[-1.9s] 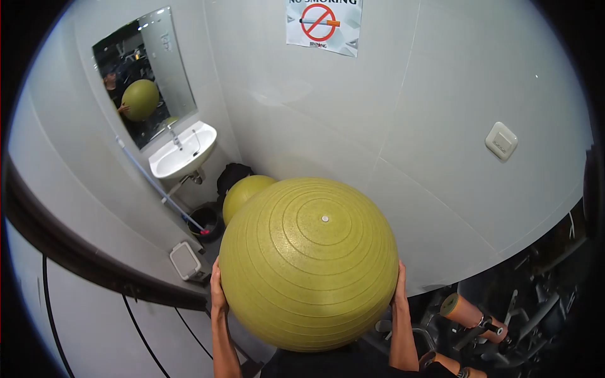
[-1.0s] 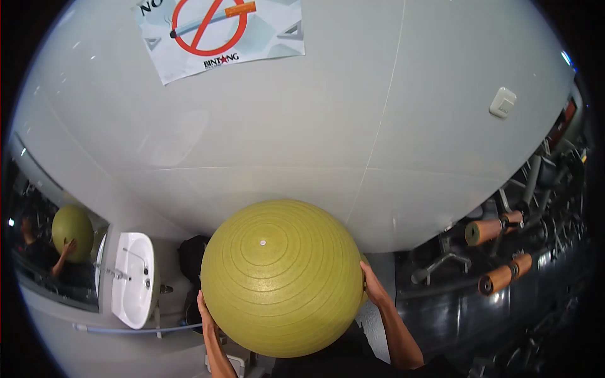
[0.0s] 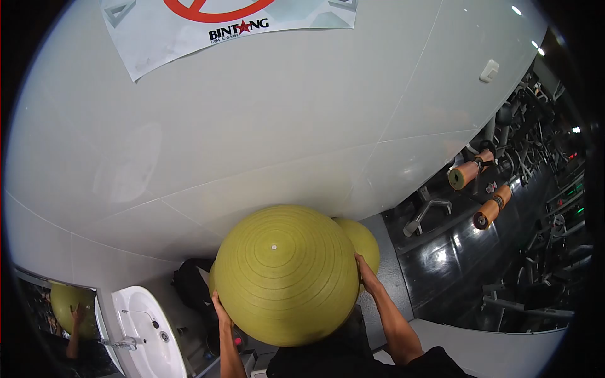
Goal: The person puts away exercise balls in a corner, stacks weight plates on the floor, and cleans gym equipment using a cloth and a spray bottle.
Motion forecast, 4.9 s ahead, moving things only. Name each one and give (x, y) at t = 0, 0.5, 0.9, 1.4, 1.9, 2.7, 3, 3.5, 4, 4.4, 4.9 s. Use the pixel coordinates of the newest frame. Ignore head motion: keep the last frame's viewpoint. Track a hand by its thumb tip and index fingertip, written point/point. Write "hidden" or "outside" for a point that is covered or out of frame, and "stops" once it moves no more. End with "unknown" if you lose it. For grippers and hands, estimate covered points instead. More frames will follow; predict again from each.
yellow-green exercise ball: (286, 275) (298, 270) (299, 270) (302, 269) (299, 268) (300, 267) (301, 270) (287, 273) stops
left hand: (214, 291)/(225, 281) (237, 291)/(229, 281) (238, 290)/(227, 284) (244, 290)/(234, 281) (243, 286)/(235, 281) (241, 285)/(232, 278) (273, 289)/(256, 271) (359, 289)/(356, 265) (471, 281)/(476, 265) (490, 276)/(494, 267) (518, 235)/(520, 229)
right hand: (355, 253)/(351, 254) (364, 249)/(360, 252) (365, 254)/(364, 251) (367, 261)/(371, 251) (347, 250)/(362, 239) (353, 250)/(364, 237) (346, 259)/(357, 243) (405, 267)/(406, 254) (498, 290)/(493, 280) (515, 287)/(510, 279) (528, 257)/(524, 252)

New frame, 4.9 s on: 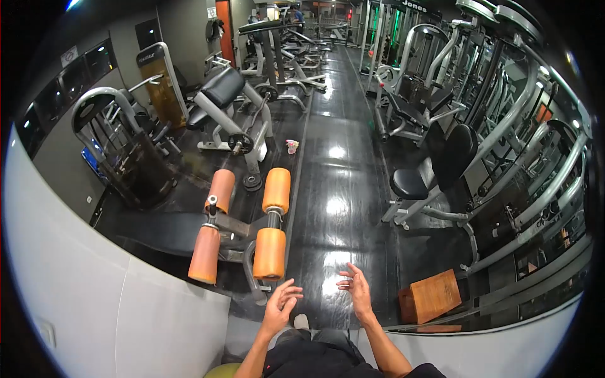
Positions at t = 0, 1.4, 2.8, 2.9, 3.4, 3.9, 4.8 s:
left hand: (295, 299)/(293, 281) (299, 122)/(297, 121) (261, 130)/(258, 132) (257, 137)/(255, 139) (257, 161)/(255, 163) (256, 175)/(255, 178) (258, 188)/(257, 193)
right hand: (358, 275)/(349, 265) (342, 116)/(339, 118) (268, 112)/(266, 115) (265, 120)/(263, 123) (260, 151)/(259, 154) (259, 168)/(257, 171) (254, 185)/(258, 185)

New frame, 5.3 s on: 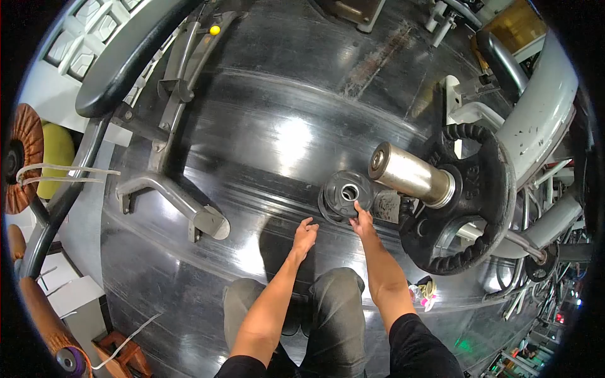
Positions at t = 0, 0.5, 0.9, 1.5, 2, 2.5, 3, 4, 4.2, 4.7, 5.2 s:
small black weight plate: (349, 193) (337, 222) (325, 311) hidden hidden hidden hidden hidden hidden hidden outside
left hand: (317, 225)/(311, 219) (299, 227)/(288, 217) (275, 284)/(277, 270) unknown
right hand: (355, 202)/(358, 203) (351, 235)/(355, 229) (358, 320)/(354, 300) unknown

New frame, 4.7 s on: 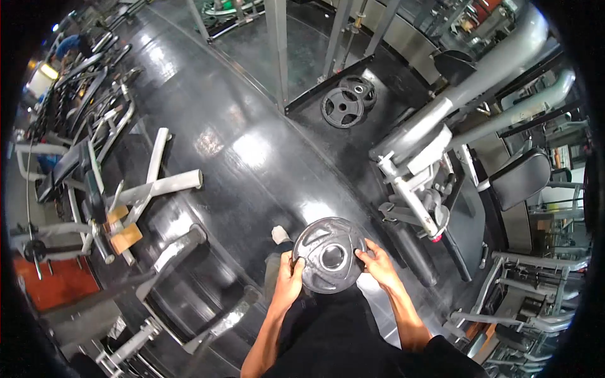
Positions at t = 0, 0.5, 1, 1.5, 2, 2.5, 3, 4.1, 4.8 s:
small black weight plate: (331, 256) (310, 158) (319, 132) (318, 130) (315, 131) (316, 128) (315, 129) (315, 129) hidden
left hand: (301, 259)/(301, 254) (292, 152)/(291, 151) (311, 120)/(305, 120) (312, 123)/(310, 125) (311, 124)/(304, 125) (312, 125)/(308, 125) (312, 120)/(314, 116) (360, 237)/(364, 245) (410, 375)/(404, 377)
right hand: (356, 251)/(357, 240) (328, 162)/(333, 165) (329, 144)/(336, 145) (326, 135)/(329, 141) (323, 133)/(325, 143) (316, 133)/(321, 139) (338, 135)/(339, 137) (292, 304)/(297, 305) outside

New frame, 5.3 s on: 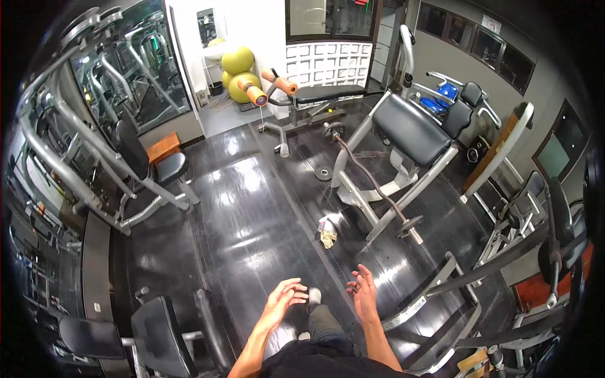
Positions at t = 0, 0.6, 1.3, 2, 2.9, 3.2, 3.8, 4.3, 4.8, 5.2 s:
small black weight plate: (324, 173) (324, 173) (324, 173) (324, 173) (322, 173) (307, 173) (303, 175) (298, 166) (293, 140) (295, 125)
right hand: (360, 276)/(360, 267) (329, 154)/(326, 154) (319, 130)/(317, 131) (317, 156)/(317, 159) (313, 170)/(321, 175) (303, 174)/(307, 174) (306, 178)/(311, 186) (302, 168)/(306, 172) (298, 140)/(300, 145) (299, 131)/(302, 137)

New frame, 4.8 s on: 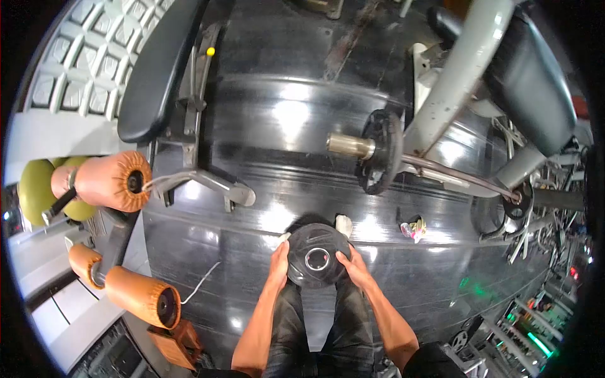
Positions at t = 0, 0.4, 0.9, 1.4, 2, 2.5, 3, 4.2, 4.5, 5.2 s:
small black weight plate: (317, 257) (376, 318) (455, 370) outside (494, 365) (495, 355) (498, 339) (476, 321) (472, 322) (467, 324)
left hand: (285, 242)/(289, 239) (354, 309)/(353, 294) (462, 368)/(462, 351) (486, 374)/(483, 363) (507, 360)/(505, 352) (504, 349)/(502, 343) (505, 336)/(504, 330) (483, 319)/(482, 313) (479, 320)/(478, 315) (472, 323)/(471, 316)
right hand: (336, 253)/(336, 242) (405, 319)/(404, 300) outside/(461, 363) outside outside/(483, 372) (490, 364)/(487, 360) (494, 345)/(492, 343) (475, 327)/(472, 325) (470, 327)/(466, 325) (466, 330)/(462, 327)

